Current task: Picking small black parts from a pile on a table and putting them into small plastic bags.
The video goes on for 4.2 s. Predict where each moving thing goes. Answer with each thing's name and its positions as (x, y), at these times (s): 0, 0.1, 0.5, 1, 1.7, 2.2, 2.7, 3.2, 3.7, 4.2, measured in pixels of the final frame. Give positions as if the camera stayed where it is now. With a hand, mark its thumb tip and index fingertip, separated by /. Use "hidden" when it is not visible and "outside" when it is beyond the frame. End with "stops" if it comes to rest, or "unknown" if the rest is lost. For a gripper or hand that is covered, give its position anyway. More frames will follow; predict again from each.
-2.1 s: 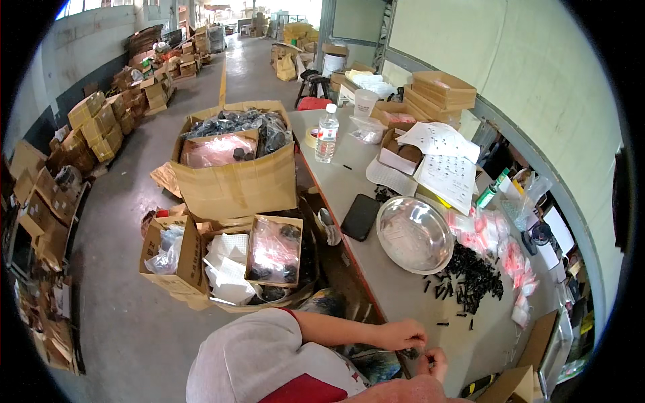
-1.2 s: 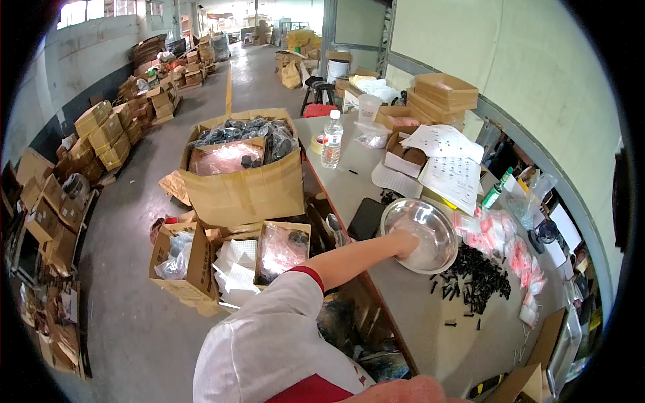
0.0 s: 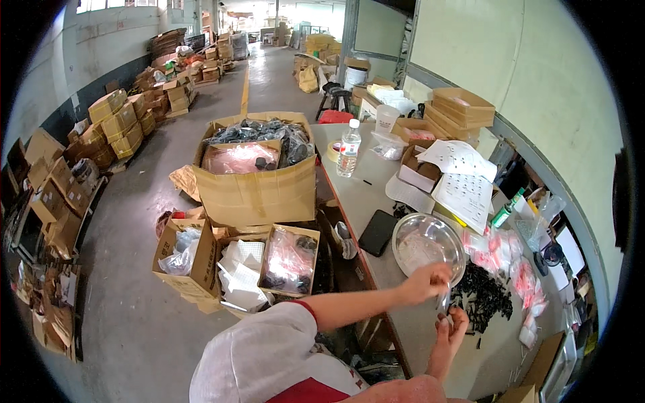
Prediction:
small clear zip bag: (444, 302) (446, 312) (439, 323) (432, 331) (428, 340) (427, 343) (414, 350) (399, 357) (401, 359) (388, 354)
left hand: (445, 290)/(448, 276) (445, 304)/(446, 292) (433, 325)/(429, 331) (429, 337)/(424, 335) (424, 344)/(424, 340) (422, 345)/(418, 343) (414, 349)/(410, 344) (411, 341)/(407, 352) (402, 366)/(422, 351) (385, 363)/(393, 354)
right hand: (444, 318)/(450, 312) (449, 317)/(454, 313) (440, 330)/(446, 331) (429, 341)/(436, 338) (425, 348)/(434, 342) (425, 348)/(429, 344) (419, 357)/(422, 348) (396, 371)/(401, 363) (401, 377)/(401, 364) (461, 346)/(464, 341)

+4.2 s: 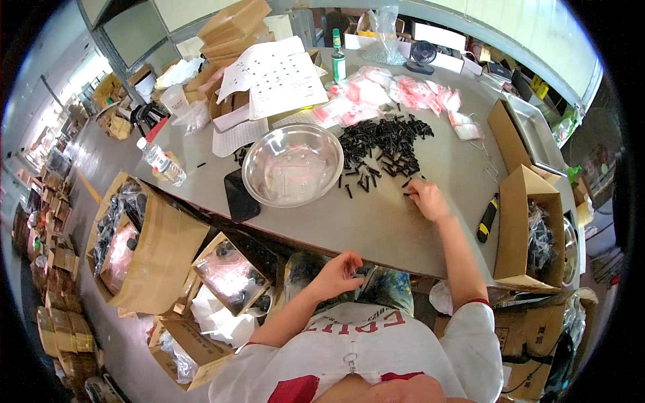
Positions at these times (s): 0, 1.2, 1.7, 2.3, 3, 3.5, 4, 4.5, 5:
small clear zip bag: (356, 272) (377, 278) (377, 283) (368, 281) (367, 281) (376, 281) (374, 281) (376, 282) (383, 280)
small bunch of black screws: hidden hidden (382, 169) (374, 180) (394, 190) (420, 210) (411, 216) (409, 229) (410, 232)
left hand: (362, 281)/(360, 267) (380, 287)/(381, 277) (386, 290)/(384, 276) (380, 289)/(374, 280) (382, 289)/(374, 285) (389, 290)/(384, 287) (387, 290)/(382, 287) (389, 291)/(384, 287) (393, 290)/(388, 285)
right hand: (413, 196)/(411, 190) (392, 225)/(383, 217) (379, 182)/(377, 172) (375, 179)/(382, 175) (394, 195)/(401, 188) (422, 216)/(428, 212) (416, 224)/(410, 212) (414, 239)/(410, 221) (415, 236)/(411, 224)

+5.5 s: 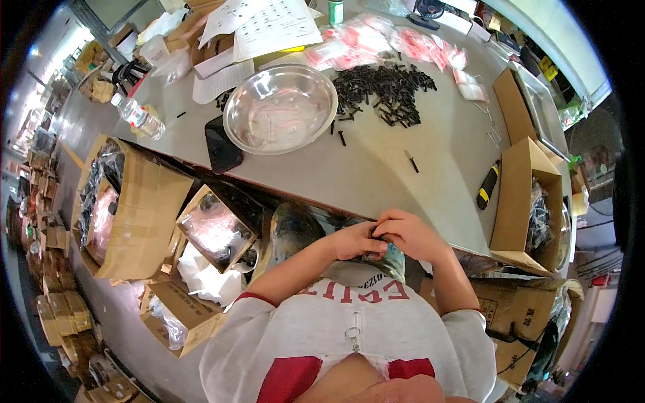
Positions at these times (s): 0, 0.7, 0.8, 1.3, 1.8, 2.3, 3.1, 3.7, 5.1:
small clear zip bag: (377, 251) (384, 191) (383, 184) (384, 183) (388, 194) (387, 196) (544, 187) hidden hidden
small clear zip bag: hidden hidden hidden hidden hidden hidden hidden (319, 137) (355, 223)
left hand: (387, 246)/(389, 242) (395, 210)/(399, 180) (387, 196)/(389, 174) (386, 193)/(383, 174) (385, 187)/(383, 184) (385, 197)/(384, 193) (281, 115)/(274, 111) (311, 140)/(312, 148) (345, 194)/(348, 202)
right hand: (387, 238)/(378, 233) (393, 200)/(394, 196) (390, 194)/(390, 189) (398, 186)/(396, 182) (398, 189)/(400, 184) (390, 198)/(393, 190) (536, 196)/(538, 199) (375, 200)/(379, 191) (366, 249)/(363, 236)

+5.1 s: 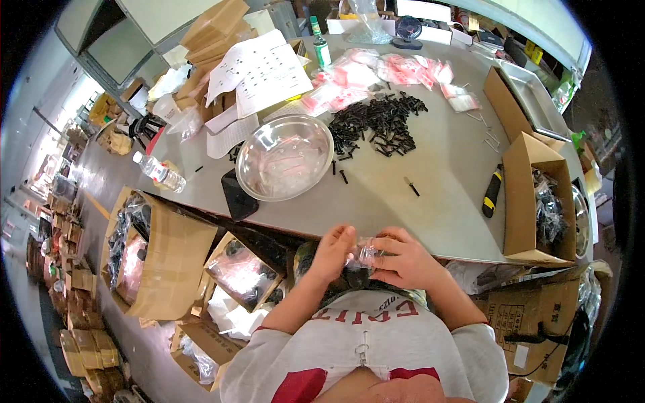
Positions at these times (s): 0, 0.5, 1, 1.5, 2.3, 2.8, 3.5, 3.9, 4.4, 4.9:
small clear zip bag: (363, 253) (365, 250) (364, 262) (365, 264) (381, 268) (392, 276) (393, 269) (382, 270) (384, 265) (388, 274)
small bunch of black screws: hidden hidden (410, 153) (413, 162) (415, 186) (403, 249) hidden hidden hidden hidden
small bunch of black screws: hidden hidden hidden hidden hidden hidden (397, 153) (387, 158) (397, 202) (386, 256)
left hand: (352, 227)/(356, 234) (376, 257)/(369, 237) (376, 272)/(369, 255) (377, 276)/(369, 260) (388, 282)/(388, 266) (404, 263)/(407, 260) (404, 283)/(402, 269) (394, 283)/(390, 269) (396, 275)/(394, 269) (396, 262)/(397, 258)
right hand: (374, 275)/(369, 263) (386, 251)/(373, 244) (414, 160)/(414, 153) (420, 167)/(421, 159) (422, 194)/(416, 183) (413, 251)/(401, 243) (393, 176)/(397, 168) (389, 165)/(394, 157) (405, 204)/(397, 195) (392, 258)/(383, 255)

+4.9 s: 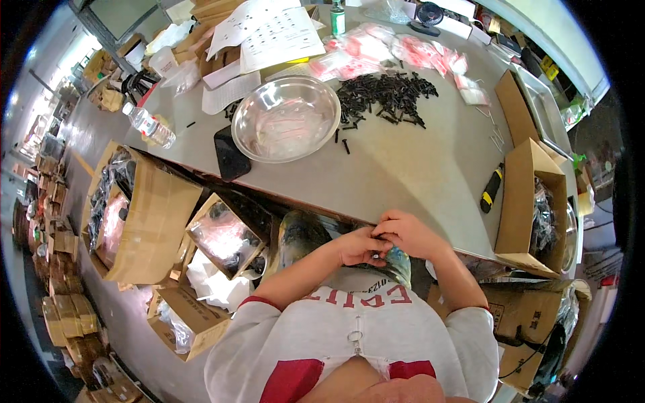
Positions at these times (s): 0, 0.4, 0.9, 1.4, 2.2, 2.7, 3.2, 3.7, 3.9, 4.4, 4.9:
small clear zip bag: (379, 254) (383, 239) (392, 200) (387, 201) (391, 211) (392, 218) hidden hidden hidden hidden hidden
small clear zip bag: hidden hidden hidden hidden hidden hidden hidden hidden (311, 159) (358, 207) (358, 211)
left hand: (388, 242)/(390, 238) (390, 258)/(402, 231) (387, 212)/(384, 185) (387, 217)/(386, 194) (388, 205)/(388, 198) (385, 204)/(381, 201) (296, 124)/(294, 118) (285, 120)/(280, 118) (313, 160)/(306, 160) (354, 213)/(357, 218) (361, 219)/(360, 220)
right hand: (386, 237)/(377, 233) (394, 243)/(387, 235) (403, 198)/(404, 191) (400, 202)/(402, 196) (399, 211)/(400, 205) (405, 219)/(410, 214) (523, 199)/(523, 205) (416, 202)/(419, 196) (364, 209)/(366, 199) (370, 212)/(371, 208) (369, 221)/(368, 212)

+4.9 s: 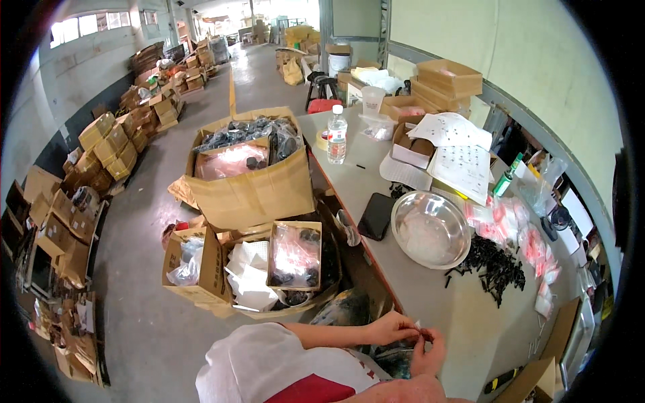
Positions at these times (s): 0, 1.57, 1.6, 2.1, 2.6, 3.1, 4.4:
small clear zip bag: (418, 327) (408, 343) (408, 343) (407, 341) (383, 339) (389, 343) (395, 358)
large handful of black screws: hidden (497, 281) (497, 281) (497, 281) (492, 281) (476, 307) (463, 324)
left hand: (416, 334)/(413, 334) (416, 331)/(412, 340) (415, 329)/(412, 339) (408, 348)/(422, 329) (388, 351)/(388, 337) (392, 355)/(394, 343) (394, 372)/(398, 359)
right hand: (419, 339)/(425, 333) (403, 359)/(405, 350) (402, 360)/(403, 350) (408, 355)/(405, 344) (487, 265)/(498, 259) (456, 316)/(473, 302) (469, 358)/(473, 350)

